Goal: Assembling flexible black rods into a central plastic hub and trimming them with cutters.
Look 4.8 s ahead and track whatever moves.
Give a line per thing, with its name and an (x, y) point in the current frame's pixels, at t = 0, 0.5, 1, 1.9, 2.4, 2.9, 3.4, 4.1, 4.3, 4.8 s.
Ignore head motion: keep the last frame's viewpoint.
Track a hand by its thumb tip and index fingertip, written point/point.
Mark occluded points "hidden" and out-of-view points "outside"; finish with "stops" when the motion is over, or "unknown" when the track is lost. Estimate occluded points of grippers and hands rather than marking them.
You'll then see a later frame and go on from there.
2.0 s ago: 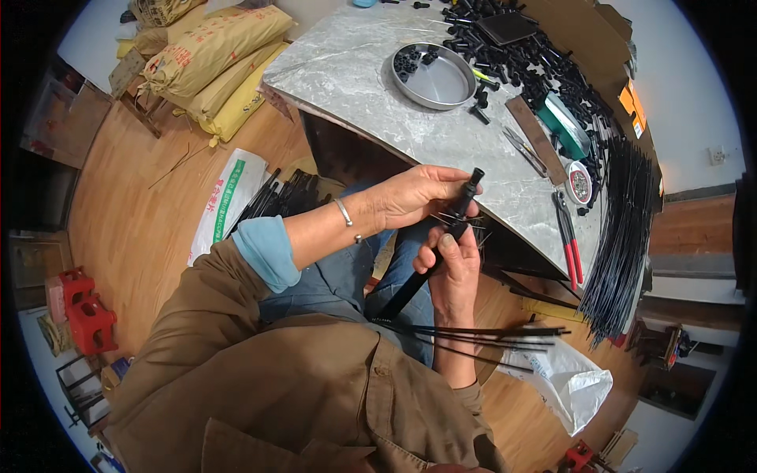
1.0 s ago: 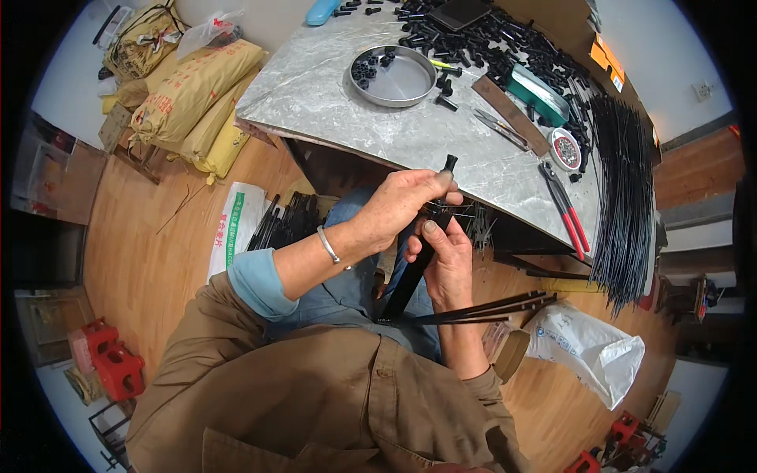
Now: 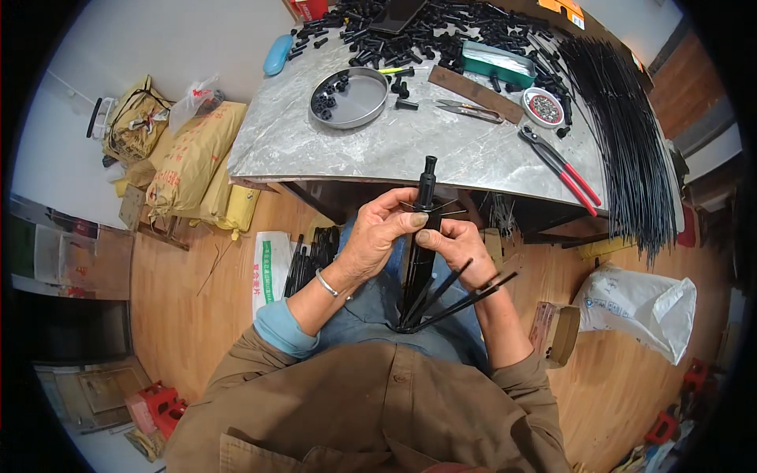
black rod and hub assembly: (421, 246) (423, 250) (421, 252) (425, 253) (426, 253) (425, 255) (427, 254) stops
right hand: (417, 236)/(417, 237) (421, 235)/(418, 240) (413, 237)/(418, 243) (421, 235)/(423, 247) (420, 235)/(438, 255) (422, 237)/(423, 247) (422, 238)/(432, 247) (431, 237)/(424, 242) stops

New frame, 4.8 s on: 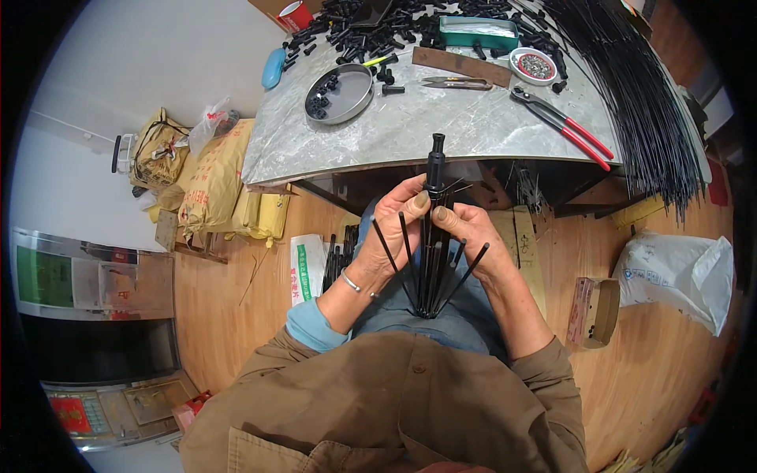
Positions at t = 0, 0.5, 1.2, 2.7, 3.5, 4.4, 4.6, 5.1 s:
left hand: (421, 197)/(430, 177) (423, 202)/(431, 180) (420, 204)/(433, 180) (420, 202)/(429, 179) (426, 191)/(443, 176) (423, 186)/(437, 173) (428, 196)/(445, 185) (429, 198)/(449, 179)
right hand: (433, 213)/(427, 221) (434, 214)/(430, 224) (427, 223)/(423, 219) (436, 211)/(434, 219) (441, 215)/(440, 219) (450, 210)/(446, 215) stops

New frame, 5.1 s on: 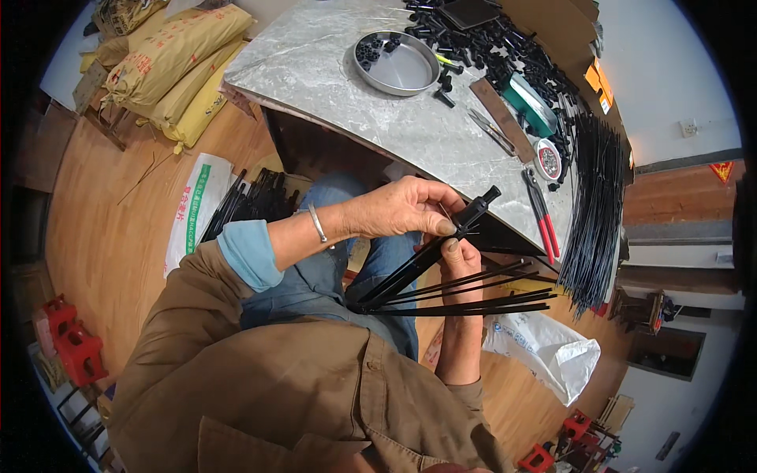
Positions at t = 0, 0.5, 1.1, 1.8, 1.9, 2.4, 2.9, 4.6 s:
black rod and hub assembly: (431, 254) (428, 254) (433, 256) (419, 240) (414, 236) stops
left hand: (452, 230)/(464, 217) (449, 237)/(461, 217) (440, 242)/(462, 225) (448, 210)/(440, 189) (444, 207)/(437, 187) (441, 211)/(440, 192) (442, 215)/(439, 193) (437, 219)/(436, 198)
right hand: (450, 240)/(430, 237) (444, 240)/(432, 230) (443, 240)/(430, 219) (435, 212)/(437, 193) (431, 209)/(434, 192) (431, 222)/(434, 227) (430, 223)/(425, 225) (423, 224)/(416, 225)

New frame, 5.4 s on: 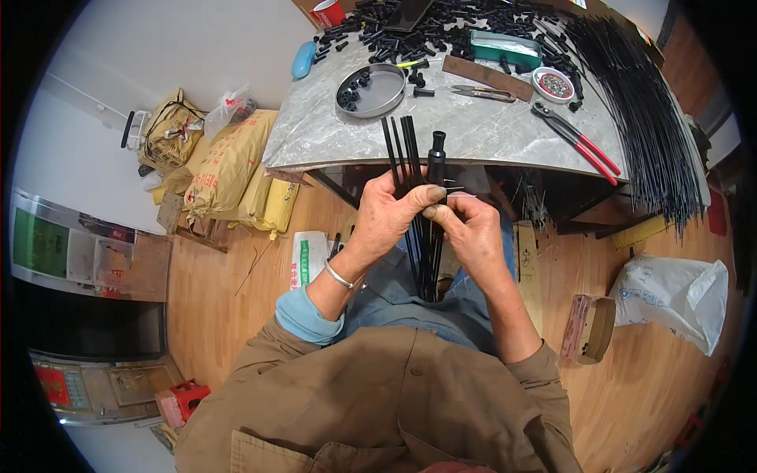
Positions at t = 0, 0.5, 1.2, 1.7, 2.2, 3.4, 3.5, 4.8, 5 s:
black rod and hub assembly: (429, 222) (428, 223) (432, 226) (437, 225) (434, 217) (426, 201) stops
red-handled cutters: (576, 137) (576, 137) (576, 137) (576, 137) (576, 137) (576, 137) (576, 137) (527, 206) (496, 215)
left hand: (436, 189)/(436, 179) (433, 195)/(436, 181) (433, 195)/(440, 182) (435, 195)/(451, 190) (428, 172)/(455, 181) (422, 171)/(443, 183) (424, 171)/(445, 182) (432, 169)/(446, 183) (435, 170)/(448, 181)
right hand: (428, 206)/(438, 218) (428, 205)/(438, 218) (432, 212)/(448, 227) (439, 217)/(453, 221) (434, 198)/(439, 182) (456, 191)/(453, 202) (461, 189)/(458, 199) (533, 229)/(542, 225) (529, 234)/(535, 224)

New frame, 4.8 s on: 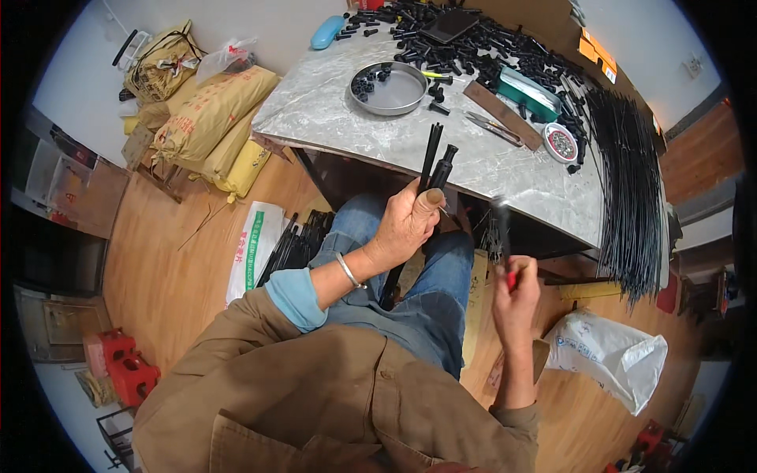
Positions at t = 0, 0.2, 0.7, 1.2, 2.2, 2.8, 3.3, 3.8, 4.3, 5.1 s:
black rod and hub assembly: (421, 219) (423, 218) (424, 223) (429, 232) (428, 244) (428, 238) (432, 235) (427, 227) stops
red-handled cutters: (506, 248) (477, 249) (467, 271) (466, 301) (458, 308) (465, 305) (494, 275) (504, 249) (494, 259) (483, 265)
left hand: (437, 192)/(441, 206) (440, 193)/(443, 205) (443, 197)/(445, 210) (441, 208)/(446, 232) (445, 228)/(451, 248) (440, 213)/(452, 242) (447, 209)/(457, 237) (450, 200)/(447, 231) (434, 202)/(442, 232) (460, 214)/(454, 223)
right hand: (504, 269)/(514, 269) (500, 273)/(510, 267) (478, 303)/(483, 295) (468, 326)/(459, 336) (471, 323)/(444, 330) (460, 319)/(459, 341) (512, 296)/(521, 283) (537, 266)/(544, 255) (513, 287)/(522, 271) (491, 290)/(509, 277)

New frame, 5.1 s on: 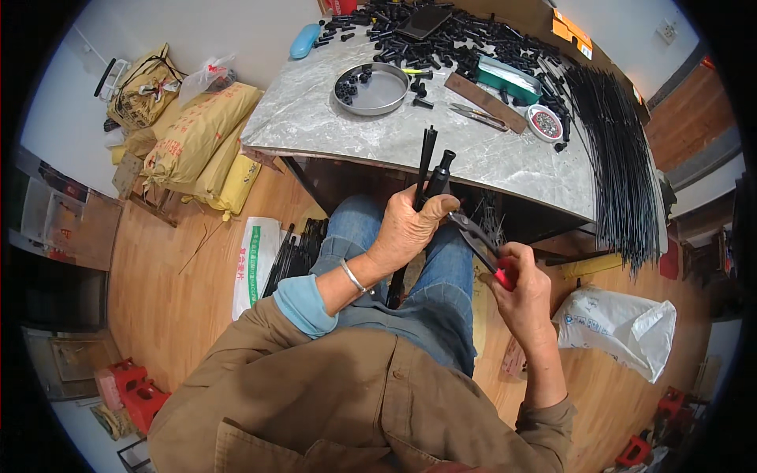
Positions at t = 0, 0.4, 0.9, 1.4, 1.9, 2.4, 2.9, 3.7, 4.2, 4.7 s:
black rod and hub assembly: (419, 216) (425, 221) (420, 222) (421, 225) (423, 228) (427, 237) (429, 234) (432, 228) (418, 216) hidden
red-handled cutters: (484, 248) (476, 273) (470, 266) (472, 266) (481, 268) (491, 288) (486, 283) (476, 280) (500, 217) (537, 111)
left hand: (455, 201)/(450, 211) (455, 194)/(450, 212) (430, 193)/(443, 220) (429, 197)/(443, 223) (439, 207)/(446, 222) (458, 226)/(458, 233) (445, 209)/(460, 231) (444, 187)/(457, 229) (434, 170)/(449, 209) unknown
right hand: (494, 273)/(510, 258) (479, 312)/(486, 291) (473, 306)/(480, 293) (479, 305)/(482, 287) (492, 304)/(490, 291) (501, 329)/(504, 309) (488, 332)/(480, 311) (475, 293)/(462, 308) (502, 234)/(504, 223) (544, 121)/(549, 120)

